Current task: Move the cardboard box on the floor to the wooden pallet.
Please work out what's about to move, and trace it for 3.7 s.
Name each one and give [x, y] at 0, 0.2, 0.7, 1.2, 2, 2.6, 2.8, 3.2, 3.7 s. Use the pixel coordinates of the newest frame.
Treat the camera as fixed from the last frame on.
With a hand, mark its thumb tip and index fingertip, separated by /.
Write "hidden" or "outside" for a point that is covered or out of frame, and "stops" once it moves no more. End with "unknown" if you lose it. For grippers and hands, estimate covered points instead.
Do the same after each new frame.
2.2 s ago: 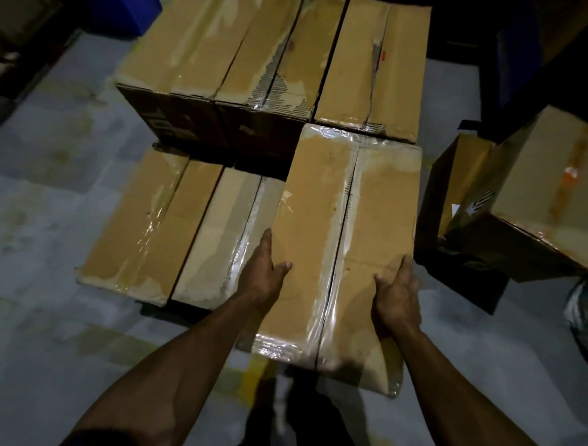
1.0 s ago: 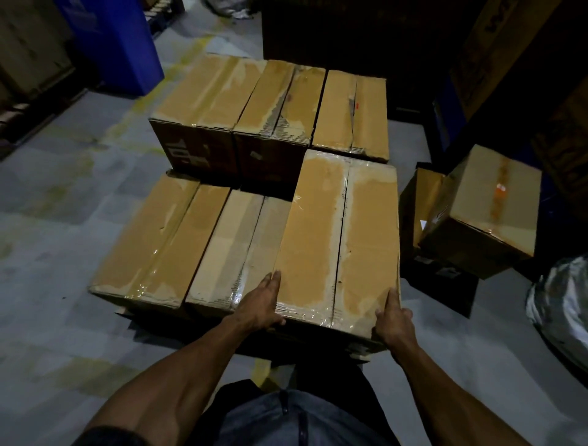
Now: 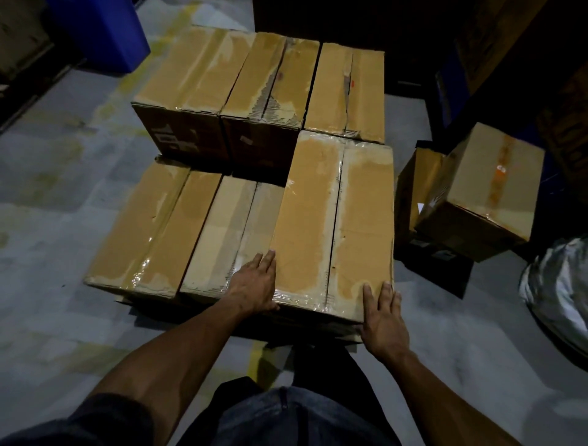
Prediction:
worn cardboard box with clear tape: [334, 221] [334, 222] [333, 222] [335, 226] [335, 220] [314, 211] stops
left hand: [281, 303]/[274, 251] [282, 303]/[275, 252] [285, 300]/[278, 252] [287, 296]/[281, 253] [295, 294]/[286, 274] [356, 387]/[349, 349] [422, 399]/[404, 373] [571, 361]/[524, 348] [556, 229]/[539, 242]
right hand: [356, 320]/[370, 283] [366, 318]/[369, 281] [368, 319]/[372, 281] [371, 326]/[374, 284] [372, 320]/[381, 302] outside/[468, 433] outside outside outside

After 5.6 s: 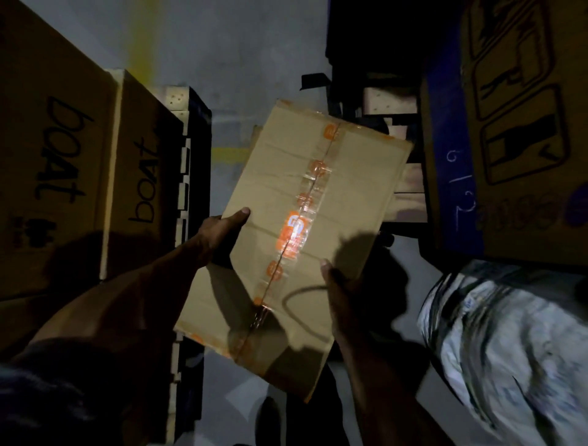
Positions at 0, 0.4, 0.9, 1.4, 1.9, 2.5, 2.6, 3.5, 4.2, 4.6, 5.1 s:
cardboard box with orange tape: [289, 244] [264, 261] [192, 427] outside hidden hidden hidden outside outside outside outside
left hand: [249, 213]/[243, 224] [218, 230]/[216, 241] [51, 442]/[82, 372] unknown

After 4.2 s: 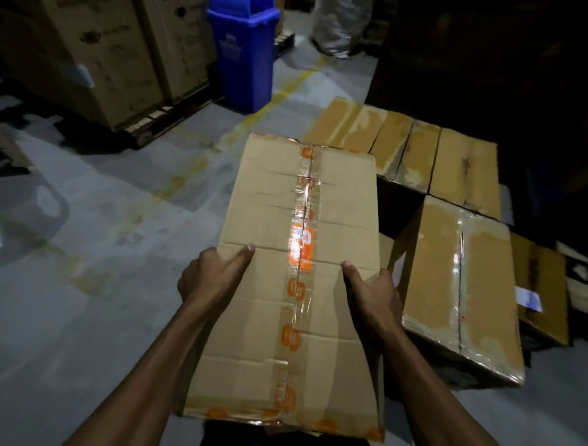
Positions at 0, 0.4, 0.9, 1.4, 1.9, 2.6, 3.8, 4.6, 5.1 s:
cardboard box with orange tape: [298, 271] [326, 260] [347, 251] [358, 253] [361, 251] [366, 242] stops
left hand: [250, 240]/[226, 259] [290, 210]/[270, 221] [331, 204]/[310, 218] [344, 215]/[330, 225] [340, 227]/[335, 226] [327, 268]/[313, 251] [315, 281]/[311, 250] [330, 253]/[327, 243] [338, 261]/[333, 249]
right hand: [348, 260]/[373, 269] [374, 246]/[392, 265] [395, 233]/[409, 251] [400, 240]/[418, 256] [386, 253]/[410, 251] [370, 290]/[391, 280] [370, 307]/[387, 285] [380, 293]/[390, 287] [371, 300]/[393, 301]

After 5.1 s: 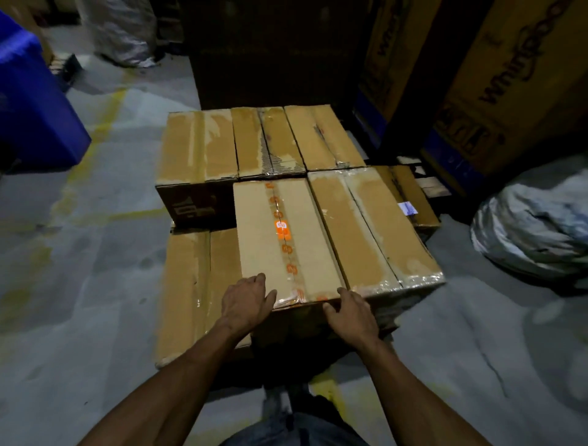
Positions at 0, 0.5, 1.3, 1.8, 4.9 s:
Flipkart cardboard box with white label: [407, 198] [407, 198] [407, 198] [407, 198] [392, 190]
left hand: [275, 286]/[263, 276] [346, 346]/[331, 329] [555, 387]/[524, 382] [526, 279]/[500, 275] [386, 186]/[382, 196]
right hand: [325, 302]/[339, 287] [397, 382]/[415, 366] outside outside [402, 181]/[408, 182]

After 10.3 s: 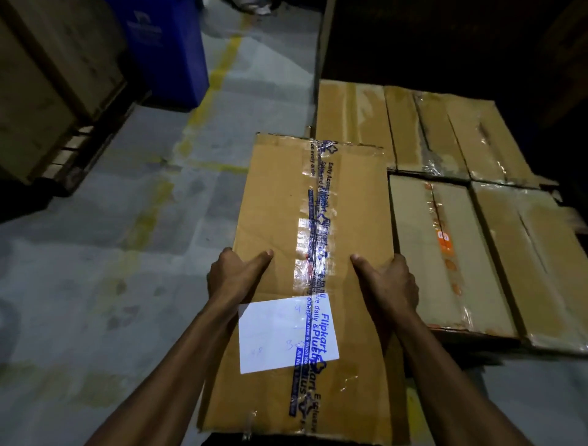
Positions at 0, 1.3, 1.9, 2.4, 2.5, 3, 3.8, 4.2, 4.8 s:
Flipkart cardboard box with white label: [312, 276] [351, 240] [351, 243] [355, 243] [356, 244] [357, 244] [360, 251] stops
left hand: [268, 246]/[245, 255] [306, 229]/[303, 236] [307, 228]/[304, 237] [310, 231]/[305, 238] [311, 231]/[305, 238] [322, 245]/[302, 231] [311, 322]/[310, 284] stops
right hand: [355, 252]/[385, 259] [377, 244]/[403, 237] [379, 244]/[404, 237] [383, 245]/[407, 238] [382, 245]/[407, 239] [388, 272]/[400, 258] [392, 335]/[407, 298] [397, 331]/[407, 298] [397, 330]/[406, 297]

